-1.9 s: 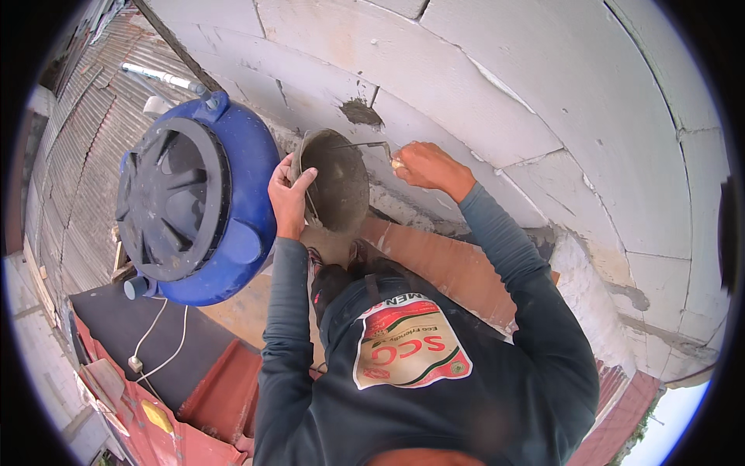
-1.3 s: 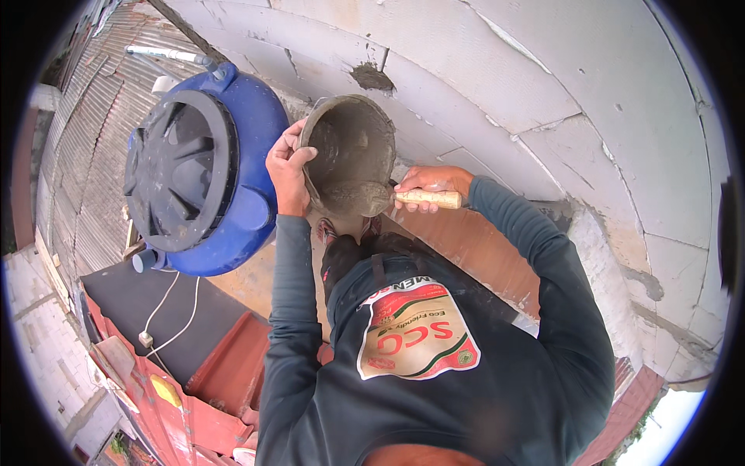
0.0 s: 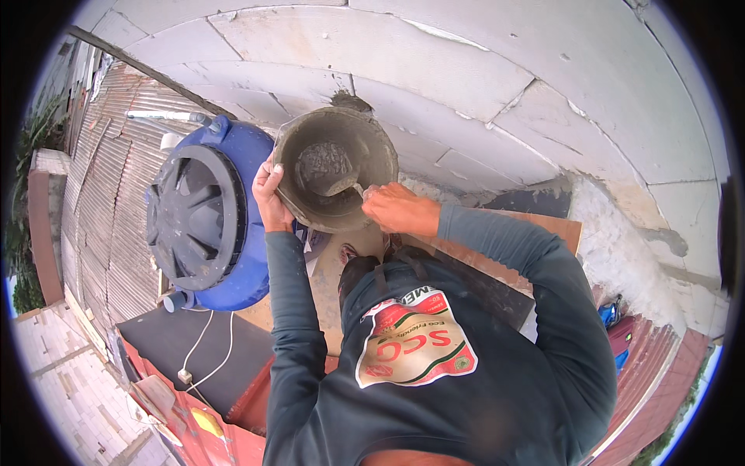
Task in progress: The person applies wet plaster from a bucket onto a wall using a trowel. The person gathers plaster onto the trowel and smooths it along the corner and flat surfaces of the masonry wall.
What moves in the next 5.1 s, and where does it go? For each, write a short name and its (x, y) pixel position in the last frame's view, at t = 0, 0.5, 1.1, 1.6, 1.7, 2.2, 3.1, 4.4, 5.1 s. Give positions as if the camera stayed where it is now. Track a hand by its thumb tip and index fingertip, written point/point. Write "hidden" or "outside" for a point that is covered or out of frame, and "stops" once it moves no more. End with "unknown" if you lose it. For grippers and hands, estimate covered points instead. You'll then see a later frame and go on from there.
plaster-coated white bucket: (333, 168) (333, 164) (329, 163) (328, 168) (321, 169) (338, 193) (352, 169) (348, 165) (351, 158)
wooden-handled trowel: (352, 186) (356, 165) (365, 177) (353, 204) (352, 204) (374, 199) (387, 129) (410, 110) (398, 129)
left hand: (280, 167)/(278, 169) (298, 170)/(290, 147) (306, 178)/(288, 180) (292, 186)/(279, 192) (280, 188)/(275, 185) (326, 202)/(319, 207) (333, 169)/(323, 161) (332, 164)/(317, 156) (338, 156)/(331, 153)
right hand: (371, 215)/(374, 210) (379, 193)/(381, 188) (368, 207)/(375, 207) (374, 202)/(365, 214) (377, 202)/(365, 213) (402, 186)/(390, 205) (397, 158)/(401, 147) (413, 140)/(417, 126) (404, 154)/(410, 139)

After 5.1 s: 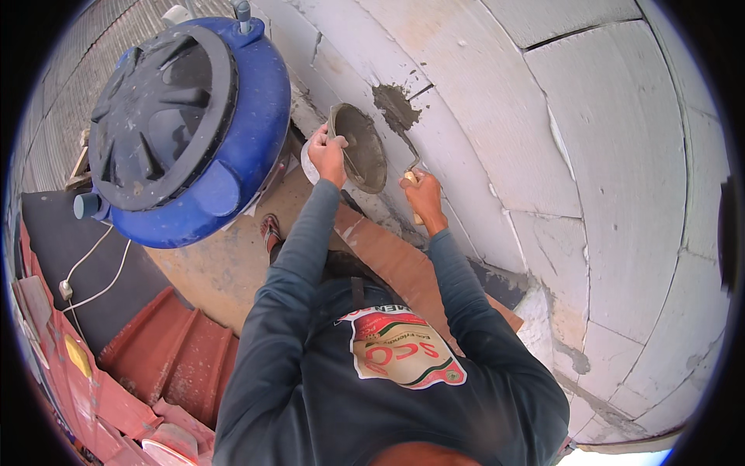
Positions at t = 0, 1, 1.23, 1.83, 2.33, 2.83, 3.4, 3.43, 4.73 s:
plaster-coated white bucket: (353, 150) (349, 149) (351, 148) (351, 148) (350, 149) (351, 149) (352, 147) (350, 145) (345, 137)
wooden-handled trowel: (412, 151) (400, 166) (405, 169) (410, 173) (430, 155) (425, 139) (386, 142) (386, 140) (404, 137)
left hand: (342, 141)/(337, 133) (341, 140)/(330, 145) (341, 138)/(331, 144) (343, 138)/(332, 144) (342, 139)/(333, 144) (342, 138)/(330, 143) (340, 140)/(330, 145) (337, 139)/(329, 142) (332, 128)/(320, 109)
right hand: (403, 178)/(415, 167) (406, 176)/(406, 183) (412, 182)/(412, 191) (421, 191)/(417, 196) (456, 162)/(442, 172) (418, 170)/(427, 158) (382, 166)/(391, 154) (382, 163)/(391, 152) (389, 171)/(400, 162)

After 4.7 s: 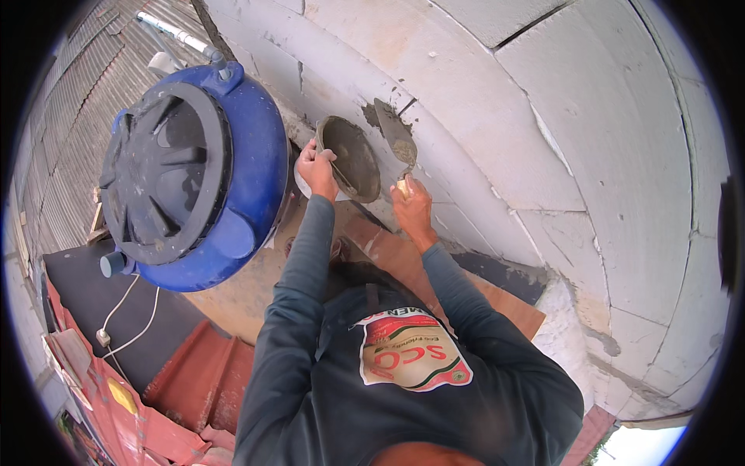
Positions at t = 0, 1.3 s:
left hand: (331, 155)/(317, 138) (329, 158)/(321, 162)
right hand: (393, 188)/(403, 176) (410, 192)/(418, 190)

